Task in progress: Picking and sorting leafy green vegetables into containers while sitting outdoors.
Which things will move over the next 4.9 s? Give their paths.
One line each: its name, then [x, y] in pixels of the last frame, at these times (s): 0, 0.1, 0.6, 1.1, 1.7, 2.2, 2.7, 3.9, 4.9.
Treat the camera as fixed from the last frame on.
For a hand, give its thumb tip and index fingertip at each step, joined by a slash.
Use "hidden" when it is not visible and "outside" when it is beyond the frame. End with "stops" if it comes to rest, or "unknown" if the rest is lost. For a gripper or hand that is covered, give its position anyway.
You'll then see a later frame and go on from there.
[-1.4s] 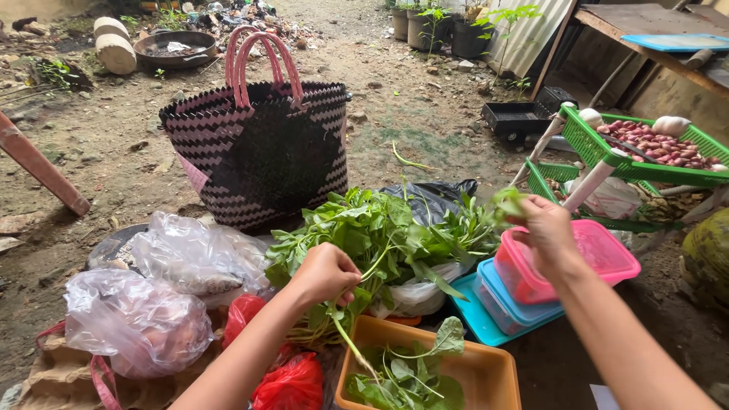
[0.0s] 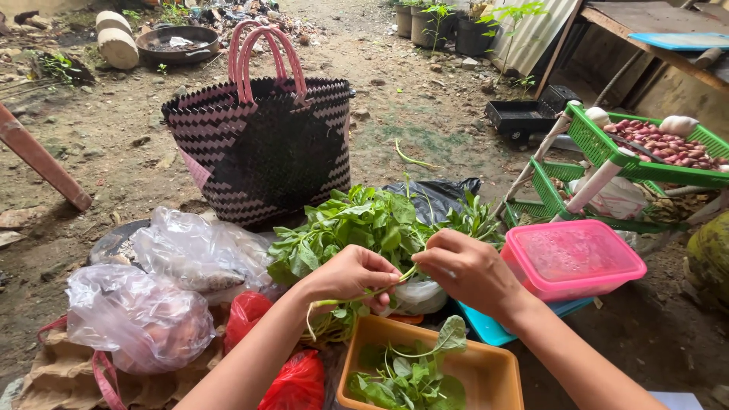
long spinach stalk with pale root: [359, 296] [358, 297] [356, 296] [340, 304] [410, 284] [416, 188] [416, 188] hidden hidden
thin leafy spinach stem: hidden hidden hidden hidden hidden hidden hidden [338, 199] [379, 237]
left hand: [396, 277]/[398, 284] [396, 277]/[399, 284] [403, 272]/[403, 280] [371, 269]/[373, 272] [392, 225]/[394, 226] [373, 260]/[364, 261] [363, 273]/[356, 264] [337, 207]/[342, 207] [359, 232]/[357, 231]
right hand: [424, 264]/[418, 257] [420, 269]/[417, 262] [425, 260]/[417, 260] [482, 230]/[470, 225] [408, 270]/[393, 270] [466, 162]/[464, 173] [387, 260]/[381, 257] [423, 236]/[420, 238] [401, 327]/[400, 330]

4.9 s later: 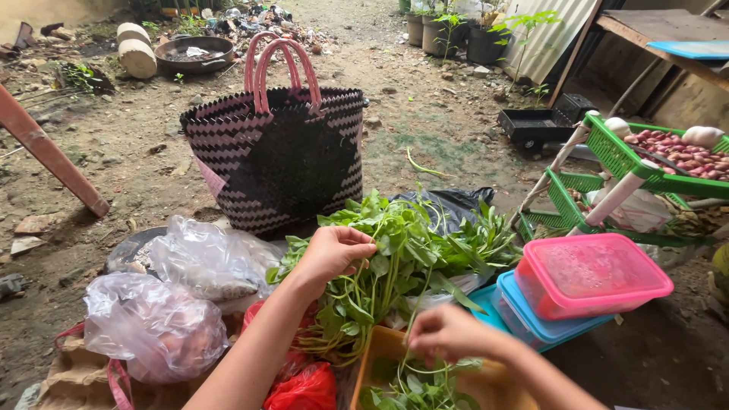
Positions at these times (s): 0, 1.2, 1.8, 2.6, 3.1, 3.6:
thin leafy spinach stem: [393, 253] [419, 267] [417, 255] [428, 271] [442, 203] hidden
left hand: [373, 247]/[371, 245] [399, 271]/[401, 261] [390, 260]/[393, 256] [418, 233]/[418, 237] [449, 259]/[436, 256] [440, 264]/[446, 269]
right hand: [414, 346]/[413, 349] [426, 257]/[426, 254] [472, 214]/[470, 215] [452, 248]/[438, 256] [454, 197]/[448, 195] [455, 235]/[452, 229]

